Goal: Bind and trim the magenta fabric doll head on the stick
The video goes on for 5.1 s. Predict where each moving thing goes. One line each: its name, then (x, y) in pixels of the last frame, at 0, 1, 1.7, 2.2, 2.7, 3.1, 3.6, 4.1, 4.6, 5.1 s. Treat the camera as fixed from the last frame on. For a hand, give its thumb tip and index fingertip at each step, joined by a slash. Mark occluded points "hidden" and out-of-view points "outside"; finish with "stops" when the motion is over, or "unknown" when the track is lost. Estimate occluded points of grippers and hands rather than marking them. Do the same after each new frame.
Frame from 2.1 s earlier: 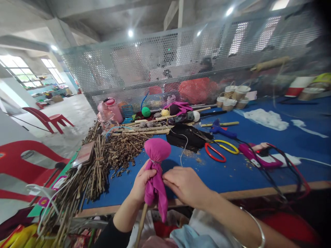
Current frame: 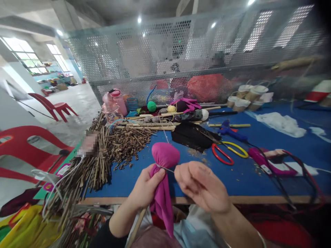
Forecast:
magenta fabric doll head on a stick: (163, 170) (165, 188) (165, 170) (176, 186) (157, 164) (156, 167) (162, 166) (176, 191) (147, 161) (153, 169)
thin gray string: (168, 169) (170, 137) (166, 138) (172, 178) (176, 148) (157, 167) (183, 142) (166, 169) (164, 160) (176, 146)
left hand: (165, 169)/(165, 176) (175, 184)/(174, 188) (165, 171)/(168, 176) (178, 185)/(173, 196) (158, 164)/(160, 170) (151, 162)/(164, 180) (166, 162)/(162, 157) (177, 189)/(176, 196) (147, 159)/(149, 168) (151, 168)/(154, 180)
right hand: (195, 165)/(201, 185) (163, 164)/(176, 169) (172, 171)/(177, 184) (160, 167)/(167, 167) (169, 165)/(181, 178) (166, 165)/(164, 147) (168, 162)/(167, 146) (163, 161)/(164, 163) (171, 159)/(175, 167) (167, 165)/(167, 170)

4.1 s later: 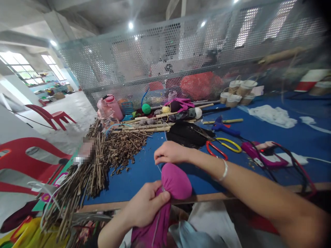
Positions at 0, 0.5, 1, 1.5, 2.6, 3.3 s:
magenta fabric doll head on a stick: (169, 191) (140, 164) (146, 171) (148, 168) (167, 191) (142, 172)
thin gray string: (160, 170) (156, 161) (169, 146) (149, 165) (160, 140) (167, 147)
left hand: (169, 189)/(170, 196) (140, 162)/(143, 171) (143, 170)/(147, 182) (150, 166)/(155, 169) (166, 188)/(168, 195) (139, 170)/(148, 171)
right hand: (157, 162)/(159, 164) (163, 160)/(168, 168) (162, 166)/(162, 171) (152, 161)/(163, 166) (147, 171)/(157, 171) (158, 169)/(157, 176)

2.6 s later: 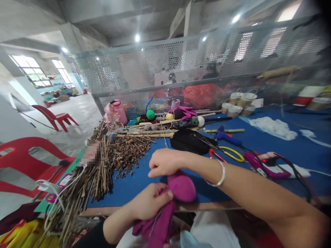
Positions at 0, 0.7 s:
magenta fabric doll head on a stick: (173, 195) (150, 175)
thin gray string: (167, 145) (174, 152)
left hand: (173, 192)/(174, 200) (148, 172)/(155, 175)
right hand: (154, 175)/(164, 176) (165, 173)/(163, 181)

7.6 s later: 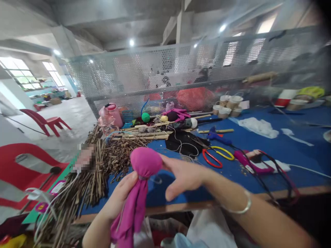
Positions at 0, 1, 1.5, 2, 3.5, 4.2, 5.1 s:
magenta fabric doll head on a stick: (143, 177) (182, 213) (150, 173) (176, 225) (179, 210) (152, 180) (151, 175)
thin gray string: (182, 148) (170, 188) (171, 160) (186, 155) (181, 154) (181, 158) (187, 157)
left hand: (138, 175)/(143, 179) (181, 211)/(185, 218) (151, 172)/(153, 176) (175, 224)/(186, 228) (178, 208)/(185, 219) (152, 179)/(156, 172) (152, 171)/(152, 174)
right hand: (163, 200)/(145, 157) (160, 185)/(169, 173) (169, 170)/(185, 185) (155, 192)/(165, 185) (149, 160)/(164, 164) (177, 169)/(196, 177) (174, 168)/(187, 174)

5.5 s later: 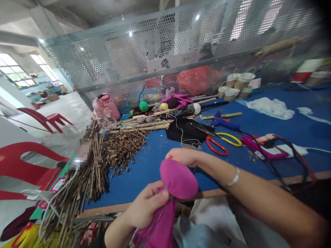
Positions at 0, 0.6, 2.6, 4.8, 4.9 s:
magenta fabric doll head on a stick: (172, 193) (148, 170) (151, 161) stops
thin gray string: (187, 143) (159, 169) (183, 168) stops
left hand: (169, 189)/(178, 192) (148, 167)/(153, 170) (150, 158)/(154, 153) (152, 160)/(156, 160) (152, 161)/(156, 161)
right hand: (161, 168)/(172, 166) (185, 156)/(194, 173) unknown

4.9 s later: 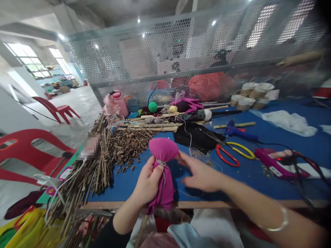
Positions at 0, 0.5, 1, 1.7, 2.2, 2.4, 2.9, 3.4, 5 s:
magenta fabric doll head on a stick: (162, 163) (159, 166) (186, 199) (161, 169) (177, 197) (188, 202) (153, 163) (164, 176) (182, 201)
thin gray string: (197, 157) (174, 168) (183, 198) (178, 169) (195, 154) (187, 202) (174, 165) (179, 183) (168, 175)
left hand: (162, 162)/(166, 163) (159, 165)/(164, 162) (187, 202)/(185, 211) (159, 168)/(160, 175) (177, 196)/(176, 207) (188, 204)/(185, 213) (151, 163)/(154, 168) (163, 175)/(164, 184) (182, 199)/(182, 209)
right hand: (185, 176)/(170, 152) (180, 168)/(202, 182) (170, 174)/(180, 168) (186, 167)/(204, 183) (170, 179)/(180, 180) (172, 186)/(182, 176) (184, 166)/(205, 180) (173, 171)/(183, 177) (170, 170)/(177, 170)

